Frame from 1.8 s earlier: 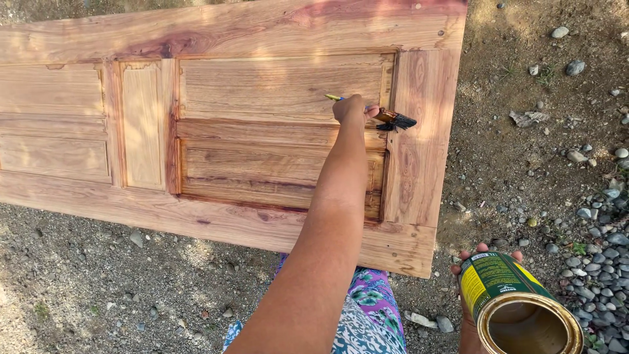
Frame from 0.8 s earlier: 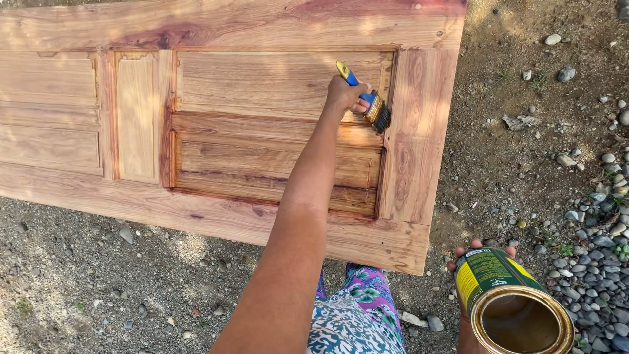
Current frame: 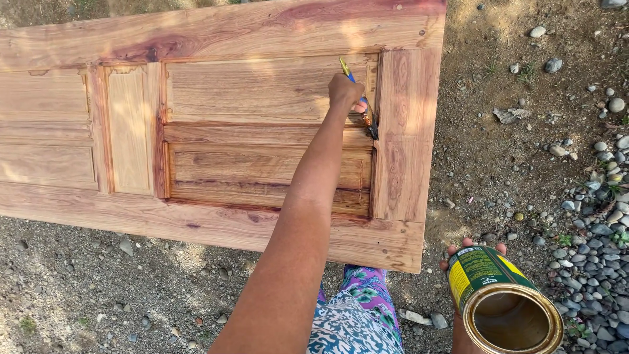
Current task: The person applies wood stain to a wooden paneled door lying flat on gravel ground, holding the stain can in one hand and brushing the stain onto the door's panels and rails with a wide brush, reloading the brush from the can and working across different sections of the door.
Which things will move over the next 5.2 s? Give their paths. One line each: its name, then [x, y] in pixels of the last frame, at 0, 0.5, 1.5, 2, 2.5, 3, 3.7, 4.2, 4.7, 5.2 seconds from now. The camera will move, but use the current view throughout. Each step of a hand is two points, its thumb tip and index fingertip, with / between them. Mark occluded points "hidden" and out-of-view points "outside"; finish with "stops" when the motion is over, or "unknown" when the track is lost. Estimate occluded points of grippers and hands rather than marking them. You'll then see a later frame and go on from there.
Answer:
paintbrush with blue and yellow handle: [361, 100] [353, 98] [346, 82] [225, 99] [369, 139] [336, 140] [366, 149] [208, 136] [267, 149] [167, 138]
green and yellow can of wood stain: [500, 299] [500, 301] [477, 298] [460, 294] [447, 290] [458, 293] [451, 289] [441, 278] [375, 251] [301, 253]
left hand: [360, 87]/[356, 88] [355, 87]/[351, 83] [346, 84]/[343, 78] [234, 99]/[224, 93] [370, 143]/[371, 138] [340, 148]/[341, 146] [366, 156]/[364, 151] [221, 139]/[224, 137] [270, 154]/[271, 150] [175, 144]/[175, 135]
right hand: [507, 265]/[500, 248] [506, 269]/[499, 250] [485, 265]/[476, 250] [469, 259]/[454, 245] [451, 246]/[422, 241] [458, 256]/[447, 242] [455, 264]/[445, 237] [444, 247]/[430, 237] [383, 232]/[374, 220] [307, 228]/[291, 224]

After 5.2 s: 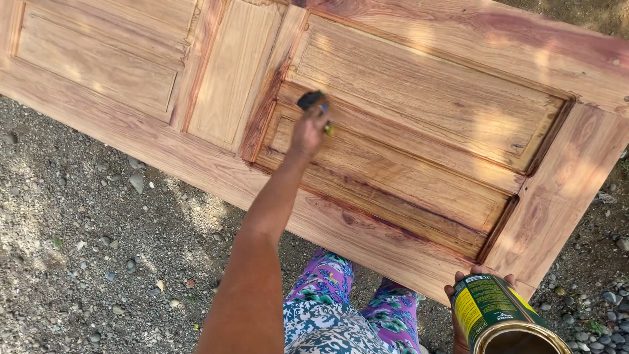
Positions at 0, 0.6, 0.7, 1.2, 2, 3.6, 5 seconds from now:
paintbrush with blue and yellow handle: [320, 111] [314, 104] [317, 101] [423, 152] [326, 135] [276, 272] outside
green and yellow can of wood stain: [501, 319] [511, 331] [512, 331] [554, 349] outside [580, 338] outside
left hand: [326, 122]/[332, 113] [323, 115]/[327, 111] [326, 115]/[328, 110] [422, 165]/[424, 161] [328, 135]/[325, 136] [249, 277]/[266, 272] outside
right hand: [512, 291]/[484, 277] [523, 289]/[491, 274] [525, 291]/[498, 273] [561, 314]/[547, 300] [579, 338]/[574, 323] [600, 320]/[549, 323] outside

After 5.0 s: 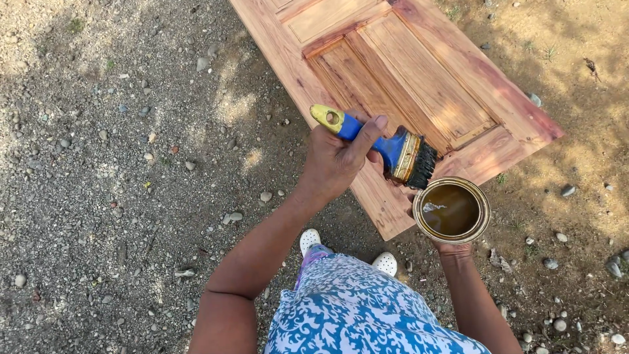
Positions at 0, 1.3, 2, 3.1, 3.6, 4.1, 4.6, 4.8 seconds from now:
paintbrush with blue and yellow handle: [378, 146] [463, 219] [459, 224] [367, 165] [347, 164] [346, 150] [346, 110] [347, 105]
green and yellow can of wood stain: [451, 210] [449, 212] [444, 225] [394, 201] [375, 200] [377, 194] [387, 174] [387, 173]
left hand: [381, 122]/[380, 139] [479, 224]/[464, 215] [478, 229]/[468, 220] [380, 153]/[376, 162] [353, 149]/[352, 158] [341, 131]/[342, 137] [337, 88]/[339, 98] [339, 82]/[341, 91]
right hand: [477, 195]/[437, 183] [485, 194]/[444, 175] [472, 224]/[447, 231] [418, 188]/[405, 173] [407, 187]/[381, 175] [411, 177]/[380, 165] [407, 159]/[393, 147] [400, 155]/[393, 145]

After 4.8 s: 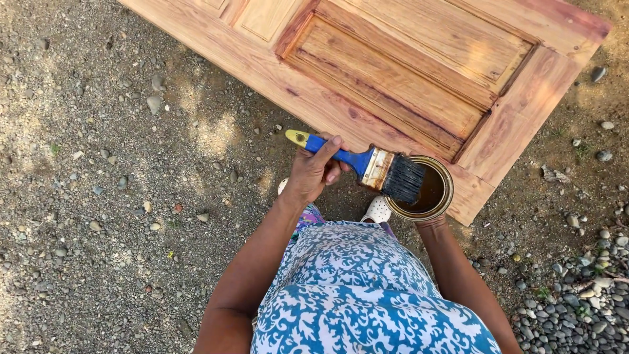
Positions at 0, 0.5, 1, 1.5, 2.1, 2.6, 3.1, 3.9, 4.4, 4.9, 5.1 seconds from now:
paintbrush with blue and yellow handle: [357, 162] [318, 101] [294, 76] [260, 45] [300, 66] [323, 84] [246, 31] [296, 51] [300, 70] [314, 82] [308, 95]
green and yellow can of wood stain: [419, 188] [425, 188] [400, 196] [404, 189] [429, 191] [406, 169] [396, 167] [400, 172] [398, 163] stops
left hand: [336, 141]/[342, 148] [308, 93]/[310, 96] [293, 72]/[294, 71] [261, 44]/[262, 39] [301, 62]/[300, 63] [328, 92]/[331, 87] [252, 34]/[250, 33] [299, 53]/[297, 54] [297, 66]/[297, 68] [316, 81]/[316, 83] [308, 99]/[308, 99]
right hand: [425, 165]/[410, 152] [433, 164]/[423, 148] [406, 182]/[402, 172] [406, 175]/[404, 166] [436, 172]/[427, 162] [414, 154]/[411, 143] [406, 148]/[399, 138] [405, 159]/[406, 150] [400, 150]/[403, 140] stops

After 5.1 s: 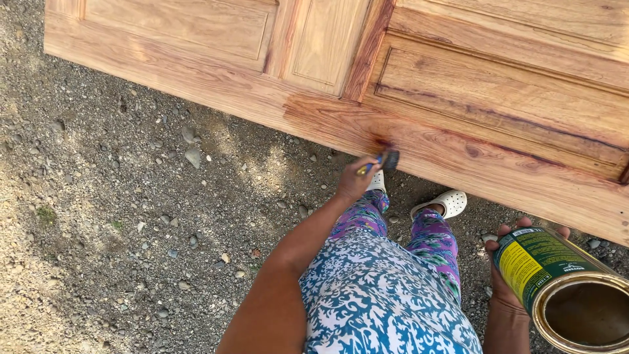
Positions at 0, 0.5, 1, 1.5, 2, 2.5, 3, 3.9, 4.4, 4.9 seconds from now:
paintbrush with blue and yellow handle: [378, 162] [331, 149] [294, 136] [372, 182] [400, 183] [315, 147] [344, 196] [435, 178] [348, 131] [518, 195]
green and yellow can of wood stain: [561, 286] [553, 281] [570, 287] [613, 320] outside outside [565, 292] [608, 328] outside outside
left hand: [380, 168]/[379, 166] [338, 157]/[337, 156] [303, 146]/[304, 142] [376, 190]/[377, 184] [407, 192]/[405, 188] [317, 153]/[315, 151] [339, 207]/[347, 201] [438, 191]/[438, 185] [351, 130]/[352, 130] [522, 197]/[520, 196]
right hand: [567, 257]/[558, 238] [560, 246]/[547, 228] [572, 253]/[564, 236] [614, 282]/[609, 267] outside outside [577, 246]/[554, 233] [611, 286]/[616, 275] outside outside

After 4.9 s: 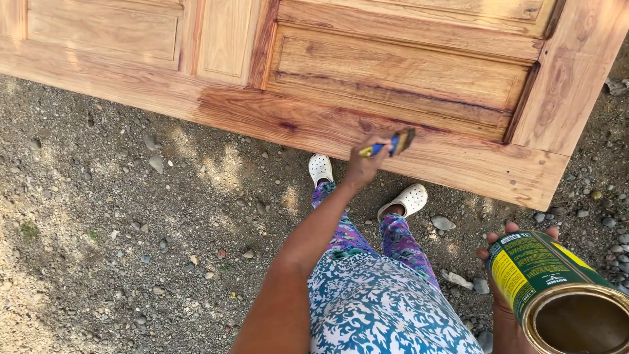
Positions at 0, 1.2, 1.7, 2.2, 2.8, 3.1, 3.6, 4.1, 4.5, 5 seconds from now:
paintbrush with blue and yellow handle: [387, 147] [274, 126] [307, 158] [418, 272] outside [617, 351] outside outside outside outside
green and yellow can of wood stain: [553, 291] [570, 298] [584, 294] [564, 272] [557, 277] [557, 280] [554, 279] [554, 277] [524, 260] [517, 261]
left hand: [390, 147]/[390, 147] [280, 127]/[283, 125] [307, 155]/[304, 155] [418, 269]/[412, 259] outside outside/[621, 345] outside outside outside outside
right hand: [556, 253]/[551, 238] [562, 254]/[554, 241] [580, 255]/[567, 235] [593, 242]/[570, 218] outside/[575, 225] outside/[577, 229] outside/[572, 228] [628, 271]/[570, 227] [604, 262]/[546, 221] [598, 265]/[542, 224]

